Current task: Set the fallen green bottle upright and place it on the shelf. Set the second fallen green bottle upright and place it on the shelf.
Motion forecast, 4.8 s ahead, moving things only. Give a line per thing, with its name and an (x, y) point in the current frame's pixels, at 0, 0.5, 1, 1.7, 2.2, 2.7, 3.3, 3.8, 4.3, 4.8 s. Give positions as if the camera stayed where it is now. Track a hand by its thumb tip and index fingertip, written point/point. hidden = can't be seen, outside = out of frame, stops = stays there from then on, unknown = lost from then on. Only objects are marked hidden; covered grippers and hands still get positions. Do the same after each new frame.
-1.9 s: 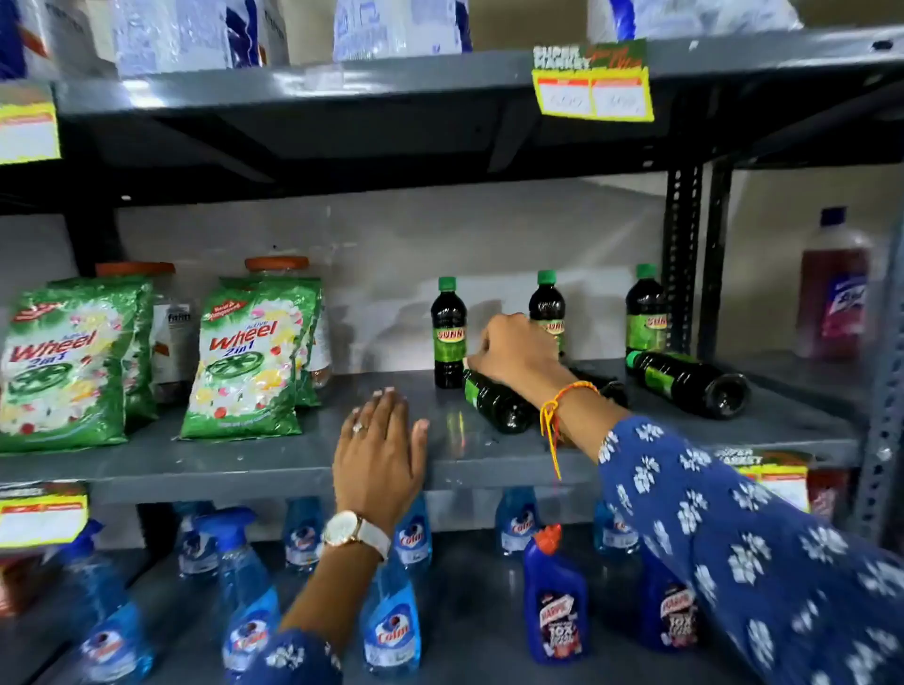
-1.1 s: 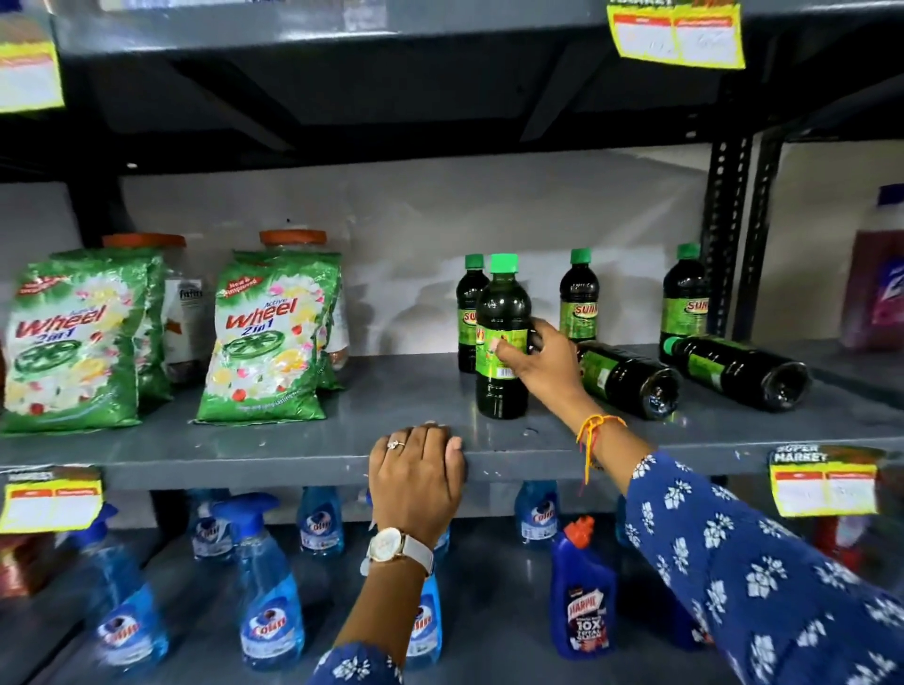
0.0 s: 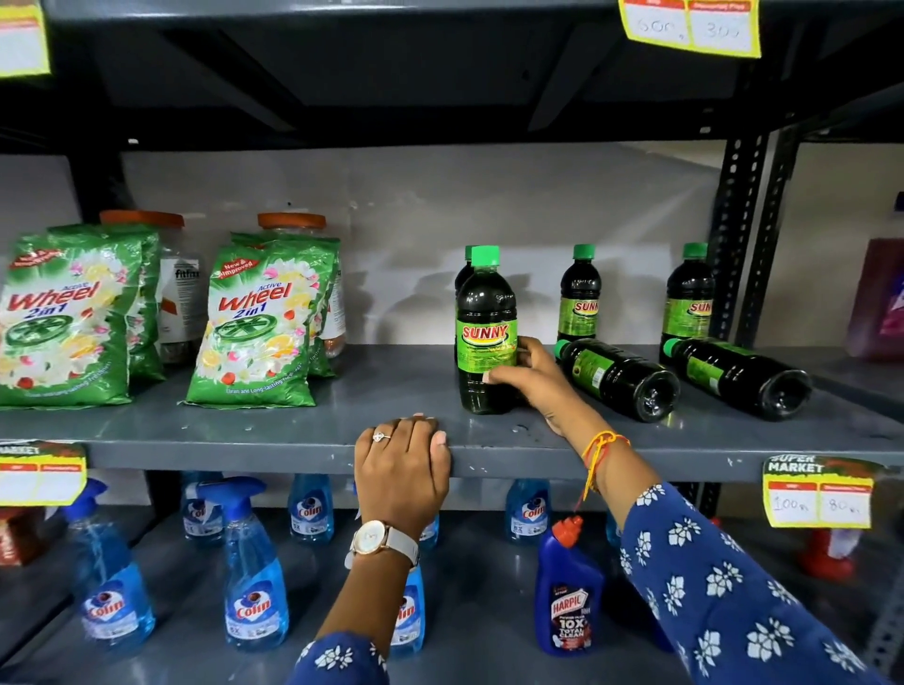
dark Sunny bottle with green cap and label: (617, 379) (617, 379) (617, 379) (604, 378) (637, 332) (633, 335) (626, 337) (633, 340) (648, 351) (653, 352)
left hand: (433, 429)/(428, 434) (432, 428)/(428, 436) (431, 427)/(424, 426) (593, 422)/(580, 442) (597, 419)/(583, 431) (599, 424)/(584, 434) (597, 424)/(583, 432) (595, 422)/(577, 434) (593, 424)/(579, 450) (608, 409)/(578, 387)
right hand: (483, 382)/(496, 348) (477, 407)/(487, 370) (478, 405)/(490, 373) (594, 382)/(612, 351) (607, 356)/(644, 340) (601, 382)/(628, 345) (610, 379)/(633, 345) (613, 396)/(634, 363) (625, 413)/(646, 381) (670, 379)/(688, 346)

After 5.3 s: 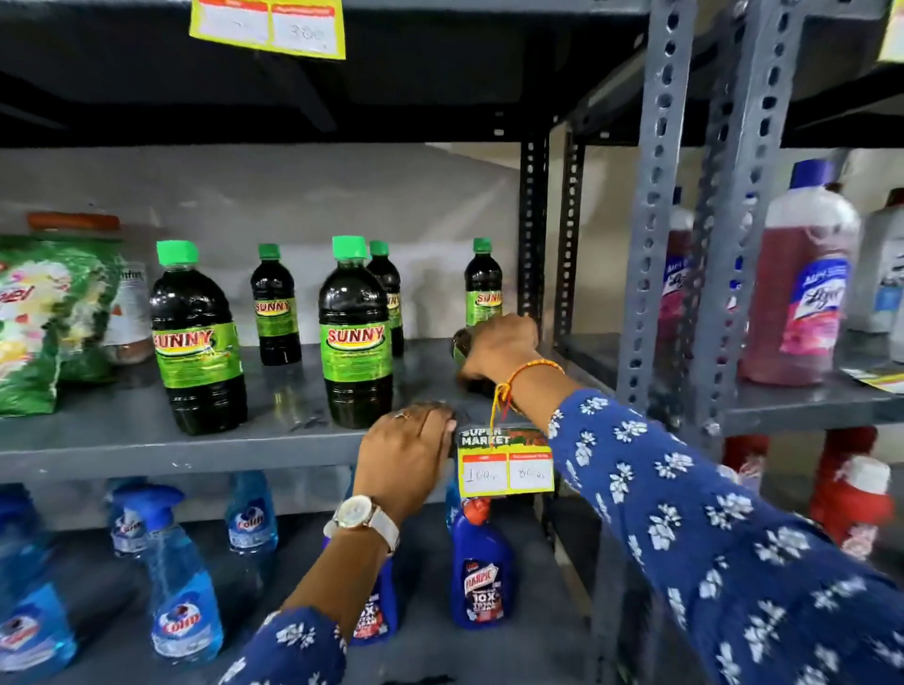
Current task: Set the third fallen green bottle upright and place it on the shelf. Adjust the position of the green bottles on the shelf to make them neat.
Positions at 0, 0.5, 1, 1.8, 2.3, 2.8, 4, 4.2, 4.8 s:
dark Sunny bottle with green cap and label: (477, 359) (489, 320) (498, 319) (490, 320) (491, 322) (499, 331) stops
left hand: (443, 417)/(439, 420) (446, 416)/(442, 414) (444, 412)/(440, 414) (445, 411)/(439, 412) (446, 411)/(439, 413) (443, 415)/(440, 420) (240, 370)/(158, 361) (239, 370)/(161, 359) (245, 375)/(154, 358)
right hand: (471, 360)/(485, 340) (465, 366)/(500, 328) (476, 366)/(487, 341) (478, 364)/(500, 330) (478, 369)/(494, 334) (488, 386)/(500, 346) (323, 414)/(387, 371) (321, 411)/(388, 369) (316, 416)/(389, 361)

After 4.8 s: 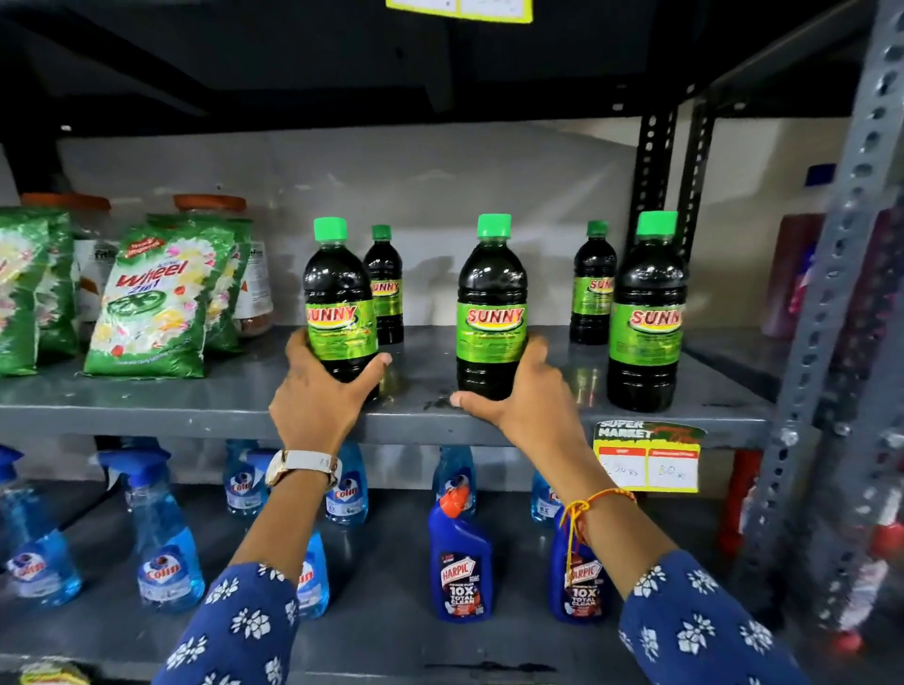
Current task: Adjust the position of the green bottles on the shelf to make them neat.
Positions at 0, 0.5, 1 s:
left hand: (383, 351)/(300, 331) (546, 350)/(441, 314) (529, 363)/(447, 325)
right hand: (453, 396)/(520, 345) (604, 392)/(645, 335) (612, 401)/(650, 346)

